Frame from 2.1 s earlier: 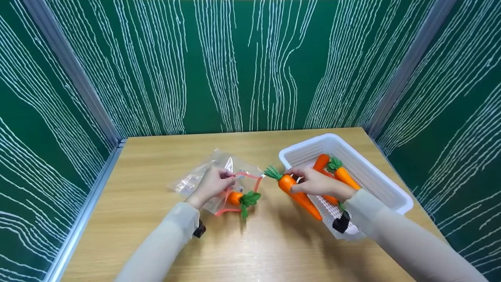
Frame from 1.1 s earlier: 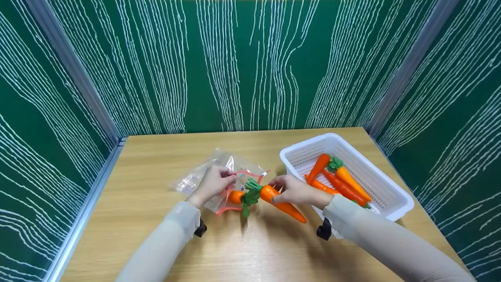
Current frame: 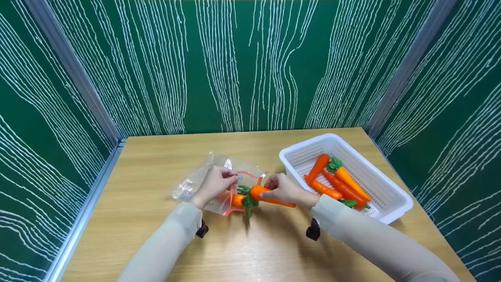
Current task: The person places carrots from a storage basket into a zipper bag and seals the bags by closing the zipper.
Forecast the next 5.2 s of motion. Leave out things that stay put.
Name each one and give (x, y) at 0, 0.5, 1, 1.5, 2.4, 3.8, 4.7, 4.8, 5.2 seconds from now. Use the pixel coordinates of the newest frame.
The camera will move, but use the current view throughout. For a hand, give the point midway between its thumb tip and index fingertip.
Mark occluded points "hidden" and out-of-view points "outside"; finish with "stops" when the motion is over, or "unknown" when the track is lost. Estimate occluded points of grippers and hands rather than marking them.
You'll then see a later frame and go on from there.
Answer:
orange carrot with green stalks: (268, 197) (261, 195) (253, 192) (249, 192) (242, 193) stops
right hand: (272, 191) (270, 194) (267, 192) (261, 192) (254, 193) (272, 184) (288, 172) (289, 172) (297, 169)

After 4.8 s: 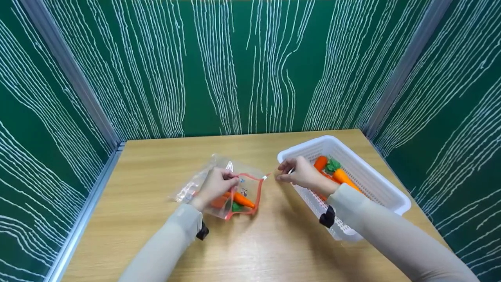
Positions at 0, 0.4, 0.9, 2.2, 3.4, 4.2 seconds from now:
orange carrot with green leaves: (322, 196) (322, 196) (322, 196) (322, 196) (322, 192) (318, 179)
right hand: (287, 173) (295, 171) (304, 169) (324, 183) (334, 198) (331, 181)

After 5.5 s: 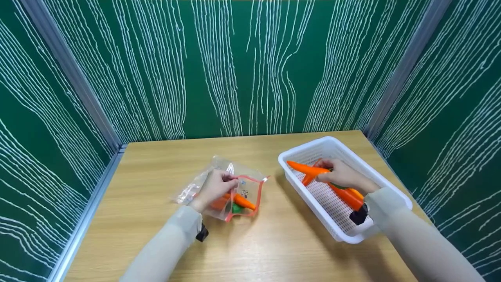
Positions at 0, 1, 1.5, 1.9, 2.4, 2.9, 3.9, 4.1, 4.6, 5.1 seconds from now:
orange carrot with green leaves: (310, 170) (291, 181) (282, 189) (275, 195) (268, 195) (263, 195) (255, 197) (253, 197) (247, 192) (241, 192)
right hand: (324, 174) (308, 184) (299, 192) (292, 197) (284, 198) (279, 196) (275, 200) (276, 200) (273, 193) (265, 197)

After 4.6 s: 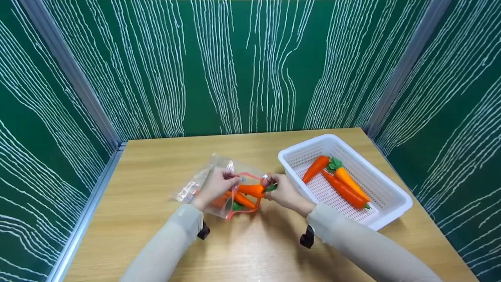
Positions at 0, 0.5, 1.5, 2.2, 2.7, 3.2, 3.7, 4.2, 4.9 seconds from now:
right hand: (273, 190) (265, 194) (258, 193) (270, 183) (281, 179) (291, 176) (302, 173) (312, 167) (323, 172)

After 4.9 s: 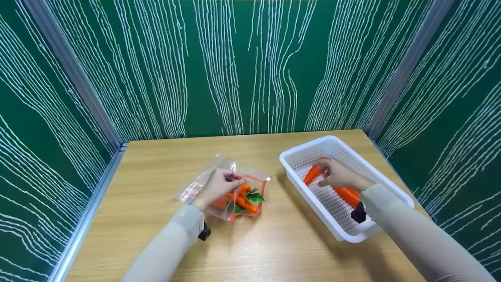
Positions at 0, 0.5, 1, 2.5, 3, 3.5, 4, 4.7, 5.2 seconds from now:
long dark orange carrot: (348, 195) (348, 195) (346, 193) (336, 203) (335, 194) (333, 184) (332, 181) (325, 177) (313, 178)
right hand: (324, 174) (336, 178) (344, 183) (343, 203) (343, 194) (340, 183) (339, 180) (334, 176) (323, 177)

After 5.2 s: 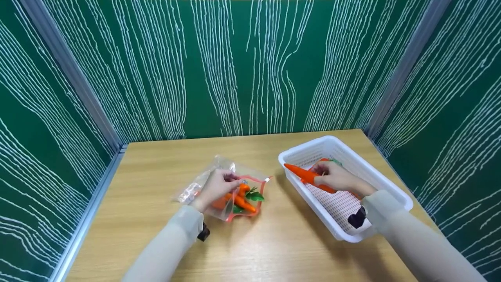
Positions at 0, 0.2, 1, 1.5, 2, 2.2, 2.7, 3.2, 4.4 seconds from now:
long dark orange carrot: (311, 178) (307, 179) (294, 191) (283, 197) (272, 201) (265, 201) (254, 199) (246, 201) (246, 200)
right hand: (322, 177) (320, 179) (306, 190) (295, 195) (283, 200) (279, 200) (269, 197) (262, 199) (264, 198)

